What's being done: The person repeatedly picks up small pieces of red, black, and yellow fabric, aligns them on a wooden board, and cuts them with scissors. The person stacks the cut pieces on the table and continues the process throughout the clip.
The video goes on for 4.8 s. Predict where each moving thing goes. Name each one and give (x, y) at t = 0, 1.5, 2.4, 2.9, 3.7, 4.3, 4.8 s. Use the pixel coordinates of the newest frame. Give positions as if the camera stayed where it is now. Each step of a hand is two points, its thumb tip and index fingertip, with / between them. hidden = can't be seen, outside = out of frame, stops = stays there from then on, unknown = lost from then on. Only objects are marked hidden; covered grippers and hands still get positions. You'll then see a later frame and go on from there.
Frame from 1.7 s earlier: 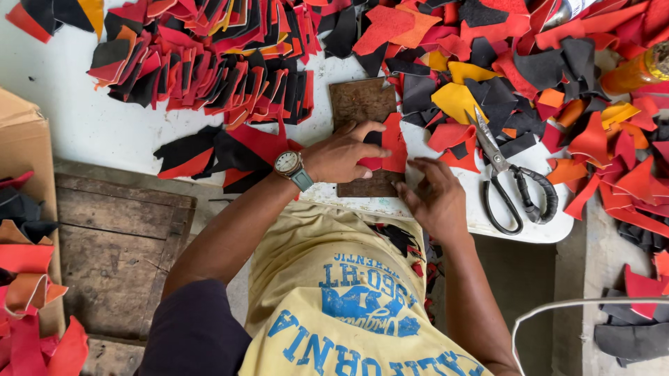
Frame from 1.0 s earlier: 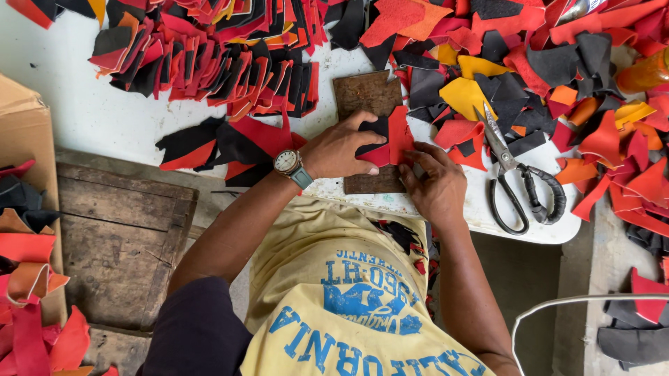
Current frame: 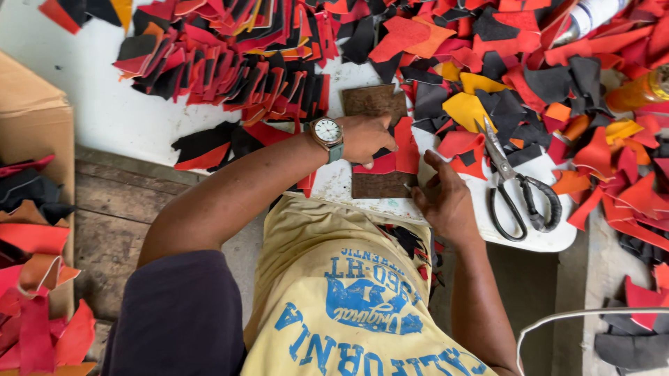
left hand: (365, 167)/(394, 151) (360, 162)/(391, 150) (356, 160)/(389, 153) (360, 163)/(392, 152) (375, 167)/(392, 153) (360, 148)/(390, 140) (367, 142)/(402, 144)
right hand: (416, 192)/(429, 155) (396, 228)/(398, 201) (400, 209)/(400, 182) (414, 174)/(422, 157) (400, 177)/(407, 151) stops

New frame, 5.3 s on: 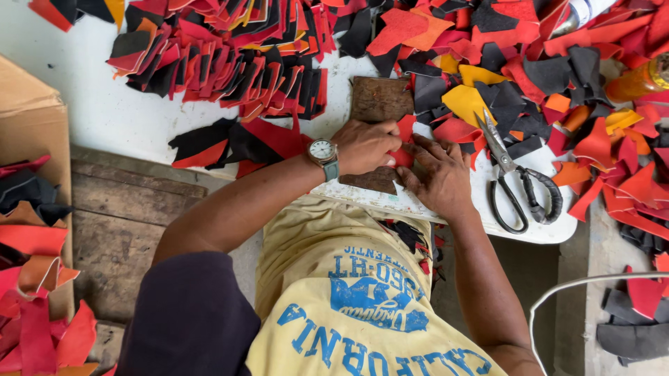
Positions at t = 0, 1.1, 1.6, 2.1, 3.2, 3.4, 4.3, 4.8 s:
black and crimson fabric piece: hidden hidden hidden (368, 130) (373, 139) (377, 144) (398, 164) (384, 167)
red fabric piece: (403, 141) (404, 144) (403, 143) (404, 144) (403, 144) (401, 144) (403, 119) (387, 136)
left hand: (391, 165)/(385, 155) (390, 166)/(389, 154) (389, 165)/(389, 154) (389, 165)/(388, 156) (384, 156)/(391, 148) (374, 149)/(375, 120) (405, 145)/(396, 137) (393, 166)/(391, 146)
right hand: (399, 172)/(408, 145) (419, 199)/(415, 178) (418, 200)/(412, 173) (412, 145)/(418, 137) (418, 136)/(415, 133) (401, 155)/(416, 140) (434, 154)/(418, 149) (400, 162)/(400, 151)

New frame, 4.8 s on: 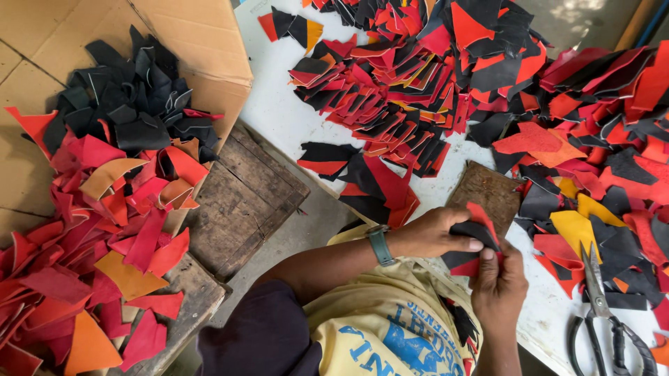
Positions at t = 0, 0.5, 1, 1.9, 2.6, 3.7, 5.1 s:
black and crimson fabric piece: (468, 247) (458, 229) (327, 153) (329, 155) (343, 157) stops
orange-red and black fabric piece: hidden hidden hidden hidden hidden (487, 106) (454, 236)
left hand: (477, 249)/(482, 232) (462, 237)/(473, 221) (320, 155)/(318, 139) (320, 155)/(313, 135) (428, 51)/(411, 46) (458, 106)/(439, 89) (486, 227)/(485, 230)
right hand: (488, 250)/(490, 240) (478, 254)/(492, 236) (499, 265)/(523, 248) (489, 266)/(498, 256) (468, 266)/(476, 255) (485, 255)/(503, 236) (581, 351)/(623, 344)

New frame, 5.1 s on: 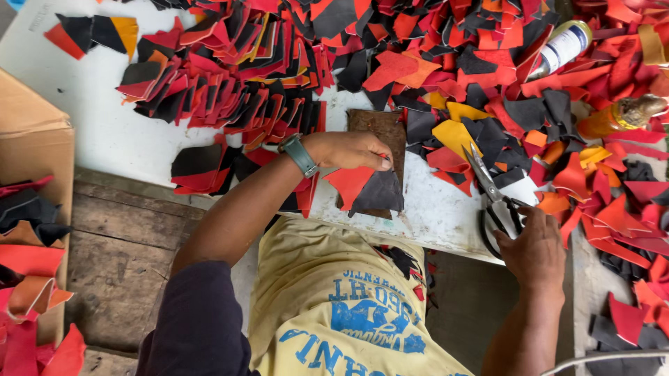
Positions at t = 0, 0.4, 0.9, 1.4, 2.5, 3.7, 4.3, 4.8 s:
large black-handled scissors: (494, 196) (504, 207) (423, 243) (433, 240) (528, 201) (500, 191) (418, 192) (416, 199)
orange-red and black fabric piece: (366, 188) (374, 159) (393, 144) (394, 174) (450, 178) (398, 123) (407, 96) (406, 100)
left hand: (387, 167)/(389, 170) (383, 156)/(389, 142) (397, 139)/(399, 123) (399, 169)/(402, 153) (394, 209)/(389, 182) (396, 157)/(403, 143) (422, 145)/(422, 118) (425, 147)/(426, 119)
right hand: (498, 232)/(523, 210) (509, 236)/(529, 222) (425, 272)/(407, 270) (427, 266)/(414, 261) (473, 207)/(485, 210) (443, 213)/(450, 208) (393, 210)/(395, 201) (391, 209)/(397, 213)

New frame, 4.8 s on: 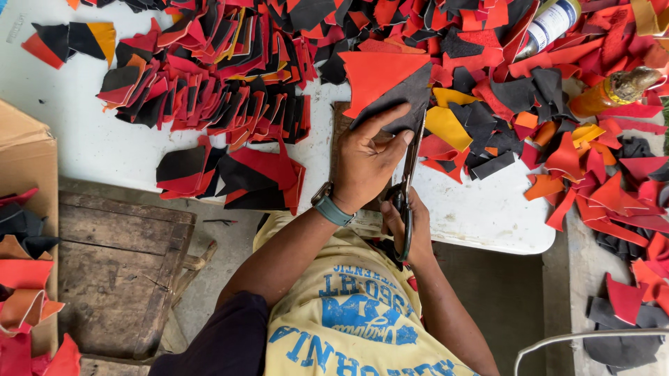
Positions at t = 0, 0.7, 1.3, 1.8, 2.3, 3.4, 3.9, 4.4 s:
large black-handled scissors: (405, 190) (416, 190) (429, 237) (434, 232) (431, 238) (475, 183) stops
orange-red and black fabric piece: (387, 89) (399, 113) (414, 181) (411, 206) (409, 206) (353, 161) stops
left hand: (409, 136)/(409, 108) (419, 165)/(417, 133) (408, 182)/(423, 154) (403, 209)/(428, 184) (402, 209)/(426, 185) (351, 147)/(359, 137) (355, 157)/(358, 146) (357, 153)/(360, 142)
right hand: (381, 202)/(388, 205) (394, 203)/(393, 202) (411, 254)/(412, 256) (411, 256)/(414, 257) (411, 256)/(412, 263) (409, 206)/(413, 178) (434, 247)/(425, 236) (382, 234)/(376, 207)

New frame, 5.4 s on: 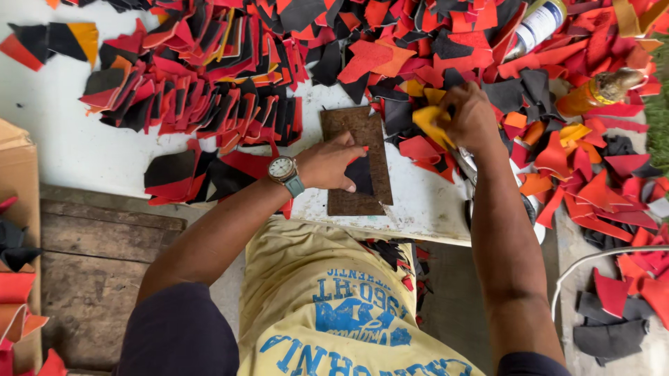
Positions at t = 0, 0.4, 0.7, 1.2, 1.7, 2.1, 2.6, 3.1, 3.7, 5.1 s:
orange-red and black fabric piece: (359, 171) (360, 171) (357, 169) (353, 163) (348, 164) (347, 164) (347, 166) (347, 166) (347, 166) (349, 176)
yellow fabric piece: (434, 125) (451, 97) (389, 165) (383, 166) (382, 164) (383, 164) (383, 165) (383, 166) (383, 167) (384, 177)
left hand: (352, 193)/(362, 154) (352, 191)/(363, 152) (352, 192)/(366, 172) (344, 188)/(371, 185) (358, 196)/(373, 180) (357, 198)/(371, 182) (357, 203)/(366, 192) (361, 204)/(366, 192) (365, 202)/(367, 190) (341, 169)/(327, 157)
right hand: (436, 122)/(445, 108) (473, 91)/(473, 88) (402, 157)/(403, 146) (384, 175)/(396, 148) (382, 188)/(393, 166) (380, 192)/(390, 167) (384, 192)/(396, 163) (413, 166)/(416, 149) (383, 171)/(396, 147) (393, 191)/(397, 179)

